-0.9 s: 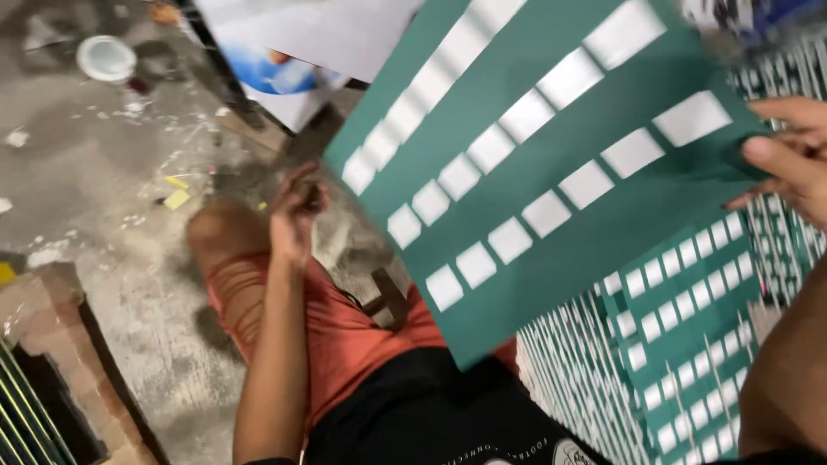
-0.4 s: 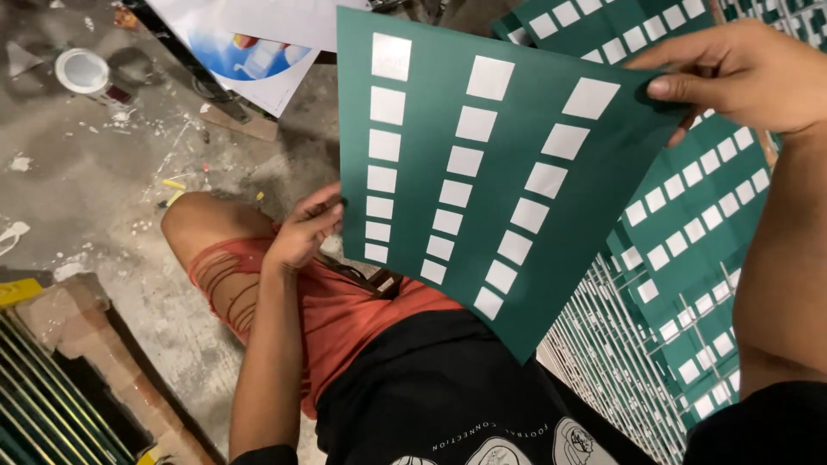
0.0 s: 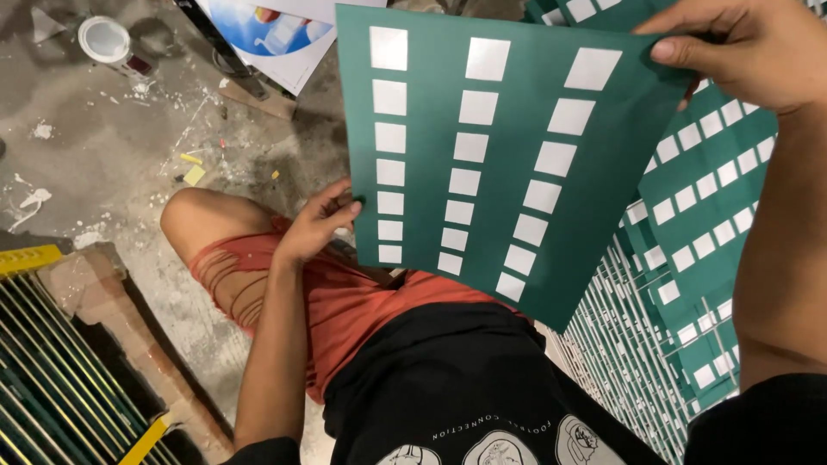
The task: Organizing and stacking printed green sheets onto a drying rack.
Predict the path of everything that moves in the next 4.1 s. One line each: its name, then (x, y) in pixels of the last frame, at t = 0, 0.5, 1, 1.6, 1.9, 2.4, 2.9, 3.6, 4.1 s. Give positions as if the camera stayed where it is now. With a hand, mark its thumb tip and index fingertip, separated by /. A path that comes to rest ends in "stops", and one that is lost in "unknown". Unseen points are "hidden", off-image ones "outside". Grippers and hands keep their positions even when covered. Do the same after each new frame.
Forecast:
green sheet with white squares: (481, 149) (458, 137) (415, 130) (390, 133) (390, 131) (391, 131) (392, 130) (542, 145) (785, 324)
left hand: (358, 206)/(364, 179) (352, 199)/(357, 174) (317, 190)/(315, 159) (302, 198)/(299, 171) (303, 197)/(302, 170) (302, 196)/(303, 170) (303, 194)/(304, 169) (302, 203)/(306, 170) (284, 209)/(306, 181)
right hand: (659, 42)/(634, 38) (636, 63)/(633, 59) (520, 173)/(515, 143) (494, 171)/(486, 157) (494, 169)/(486, 158) (494, 169)/(487, 157) (495, 169)/(488, 157) (646, 229)/(646, 217) (791, 411)/(794, 398)

